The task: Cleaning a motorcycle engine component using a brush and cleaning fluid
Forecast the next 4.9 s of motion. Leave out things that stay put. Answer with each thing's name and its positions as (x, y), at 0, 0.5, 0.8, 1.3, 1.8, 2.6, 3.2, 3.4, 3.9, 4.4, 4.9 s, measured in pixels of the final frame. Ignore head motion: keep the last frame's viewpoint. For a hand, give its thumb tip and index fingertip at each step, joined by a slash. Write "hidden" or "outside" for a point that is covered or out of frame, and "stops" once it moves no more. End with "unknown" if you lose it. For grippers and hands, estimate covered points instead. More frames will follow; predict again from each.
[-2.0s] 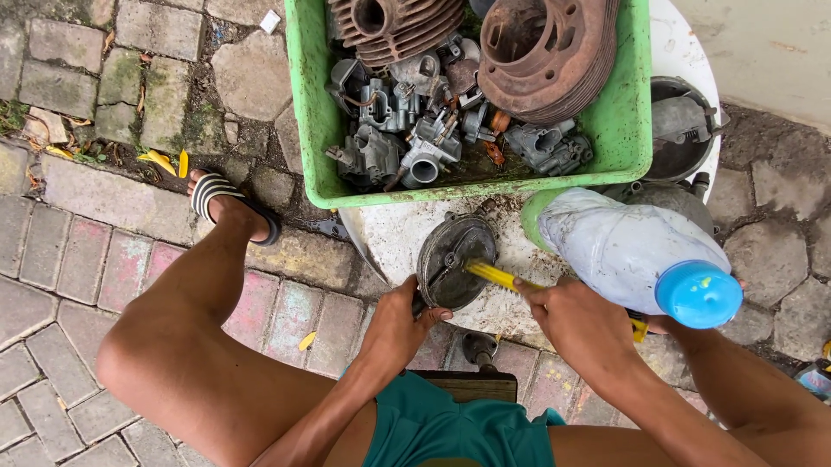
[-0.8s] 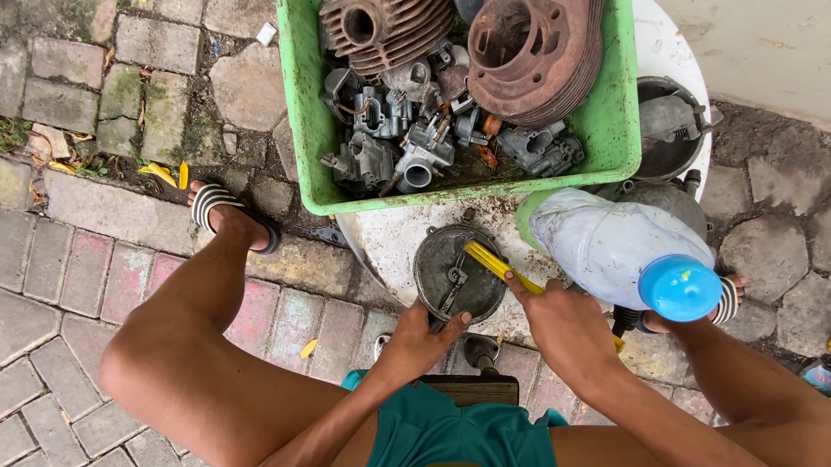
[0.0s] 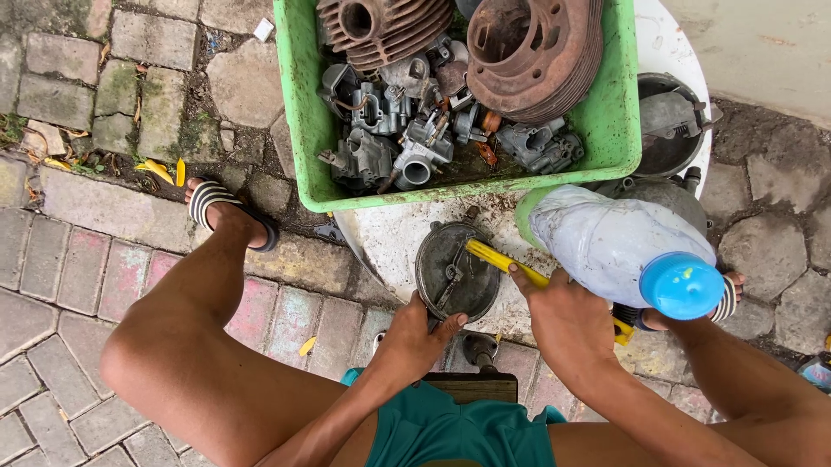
yellow-handled wire brush: (536, 279) (543, 277) (542, 279) (530, 305) (523, 324) (532, 318) (541, 293) (528, 310) (521, 321) (524, 307) (542, 286)
left hand: (462, 315)/(431, 309) (461, 317)/(429, 308) (462, 317)/(432, 312) (463, 316)/(439, 320) (470, 319)/(448, 291) (473, 319)/(437, 290) (471, 314)/(434, 297) (471, 312)/(432, 298) (473, 312)/(433, 299) (468, 310)/(433, 293) (468, 309)/(436, 303)
right hand: (557, 299)/(520, 264) (558, 301)/(528, 265) (561, 301)/(526, 266) (552, 316)/(517, 299) (533, 327)/(517, 324) (530, 327)/(510, 317) (556, 310)/(519, 290) (537, 321)/(520, 310) (527, 327)/(513, 322) (544, 311)/(520, 306) (571, 307)/(523, 283)

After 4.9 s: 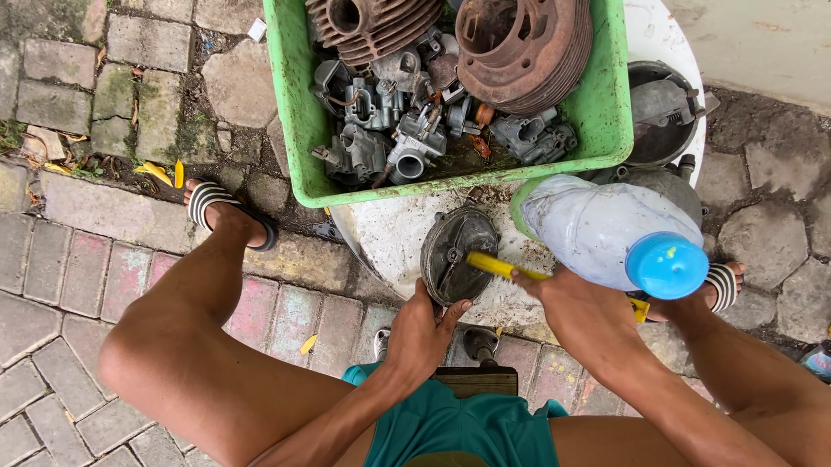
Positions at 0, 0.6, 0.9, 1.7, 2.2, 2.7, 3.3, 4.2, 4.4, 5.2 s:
yellow-handled wire brush: (539, 280) (543, 283) (544, 284) (521, 306) (524, 302) (543, 290) (535, 303) (519, 323) (522, 322) (540, 286)
left hand: (466, 304)/(434, 299) (468, 313)/(448, 310) (470, 311)/(449, 308) (471, 312)/(447, 325) (471, 314)/(449, 323) (470, 319)/(437, 312) (469, 317)/(442, 306) (467, 317)/(434, 309) (467, 315)/(435, 308) (466, 316)/(418, 283)
right hand: (568, 300)/(520, 277) (572, 293)/(525, 268) (563, 299)/(524, 266) (522, 308)/(510, 297) (522, 309)/(513, 298) (555, 301)/(521, 286) (544, 318)/(519, 310) (527, 326)/(513, 319) (527, 329)/(510, 319) (541, 303)/(522, 295)

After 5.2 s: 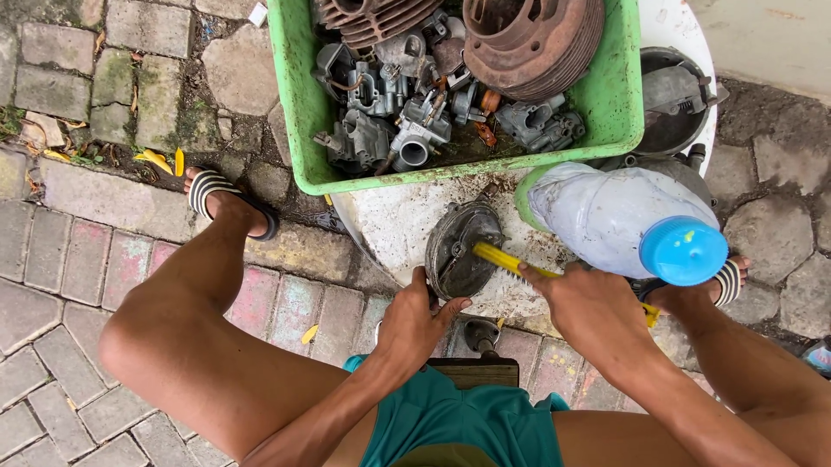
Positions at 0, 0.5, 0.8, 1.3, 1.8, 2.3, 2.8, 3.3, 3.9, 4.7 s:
yellow-handled wire brush: (543, 276) (539, 285) (544, 264) (551, 281) (534, 298) (558, 275) (543, 290) (516, 315) (521, 323) (551, 316)
round metal engine cover with lever: (464, 250) (462, 251) (461, 251) (469, 261) (466, 263) (478, 267) (483, 282) (490, 279) stops
left hand: (467, 306)/(419, 273) (469, 306)/(419, 275) (467, 305)/(418, 275) (469, 313)/(429, 284) (471, 311)/(449, 276) (478, 309)/(468, 312) (494, 315)/(474, 352) (498, 316)/(483, 341) (520, 345)/(508, 341) (456, 290)/(499, 331)
right hand: (544, 294)/(524, 285) (542, 302)/(526, 299) (544, 283)/(531, 281) (553, 296)/(536, 290) (541, 300)/(525, 296) (562, 291)/(536, 280) (541, 298)/(523, 288) (525, 326)/(508, 314) (531, 326)/(516, 326) (565, 333)/(539, 323)

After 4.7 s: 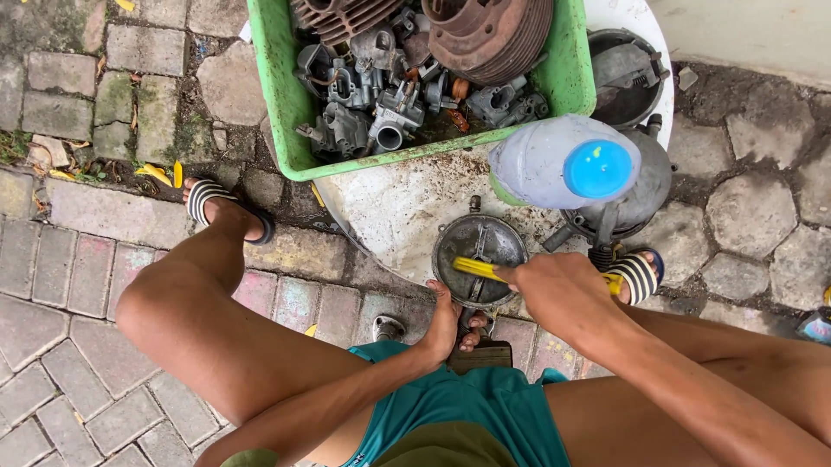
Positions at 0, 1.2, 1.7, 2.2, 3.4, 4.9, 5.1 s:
yellow-handled wire brush: (525, 276) (503, 236) (499, 232) (497, 243) (488, 243) (498, 267) (495, 271)
round metal engine cover with lever: (479, 261) (444, 231) (441, 223) (420, 226) (408, 264) stops
left hand: (442, 270)/(487, 308) (389, 259)/(397, 243) (384, 227)/(390, 243) (363, 191)/(370, 210) (373, 198)/(375, 227) stops
right hand: (537, 289)/(515, 286) (541, 277)/(496, 236) (515, 254)/(489, 234) (510, 254)/(481, 248) (499, 256)/(476, 257) (510, 271)/(490, 269) (507, 272)/(485, 270)

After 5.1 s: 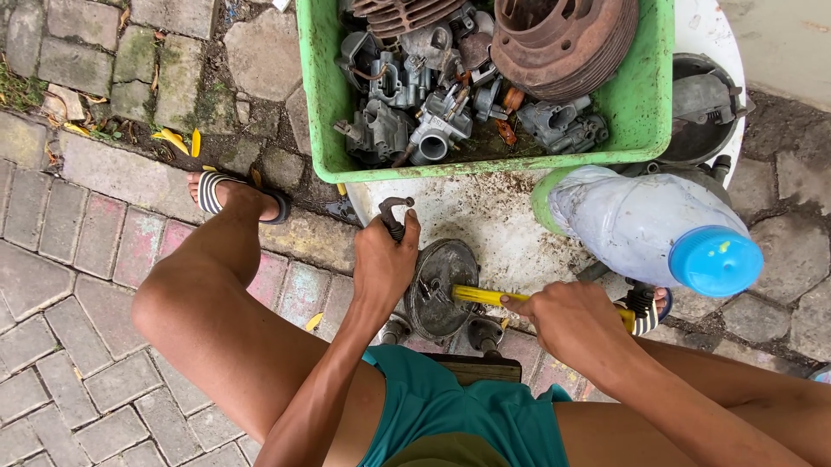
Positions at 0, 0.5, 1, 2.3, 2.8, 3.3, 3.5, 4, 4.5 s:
yellow-handled wire brush: (527, 302) (527, 276) (525, 273) (555, 273) (555, 284) (552, 290) (548, 291) (540, 282) (519, 286)
round metal engine cover with lever: (441, 288) (440, 288) (444, 287) (476, 265) (473, 273) (469, 268) (468, 260) (477, 246) (485, 251)
left hand: (408, 212)/(408, 243) (410, 213)/(410, 242) (410, 214)/(409, 244) (422, 253)/(414, 267) (413, 264)/(413, 278) (432, 336)/(404, 268) (428, 310)/(409, 256) (469, 307)/(424, 282) (479, 304)/(438, 304)
right hand: (541, 306)/(516, 299) (541, 288)/(511, 283) (544, 295)/(513, 286) (564, 297)/(545, 279) (577, 316)/(552, 299) (561, 320)/(541, 298) (580, 350)/(536, 288) (551, 304)/(524, 286) (527, 300)/(506, 283)

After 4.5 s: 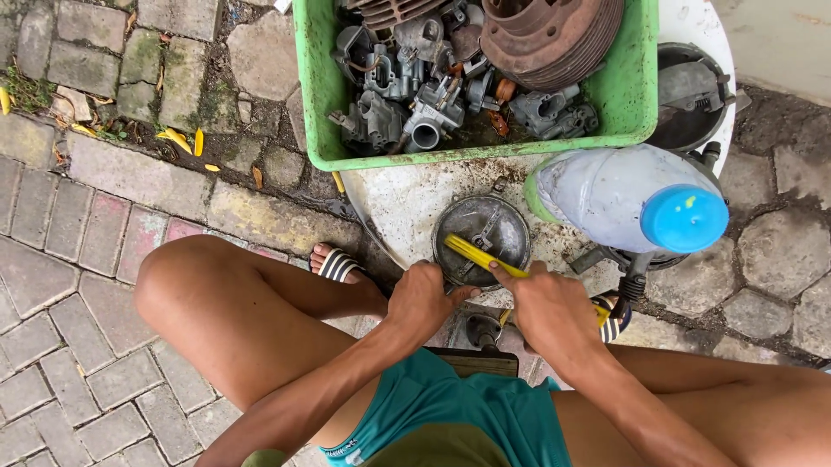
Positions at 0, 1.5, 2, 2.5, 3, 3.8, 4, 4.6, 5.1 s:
yellow-handled wire brush: (513, 274) (482, 278) (505, 280) (492, 277) (475, 298) (523, 272) (533, 265) (527, 252) (538, 266)
left hand: (474, 293)/(434, 294) (433, 237)/(427, 237) (435, 241)/(430, 238) (435, 237)/(433, 235) (432, 234)/(432, 231) (435, 239)/(434, 232) (439, 244)/(435, 235) (438, 244)/(435, 234) (439, 238)/(438, 226)
right hand: (520, 287)/(500, 271) (498, 288)/(483, 268) (488, 272)/(492, 252) (472, 269)/(481, 252) (490, 301)/(486, 299) (543, 290)/(508, 275) (551, 303)/(516, 260) (548, 282)/(518, 262) (548, 306)/(518, 269)

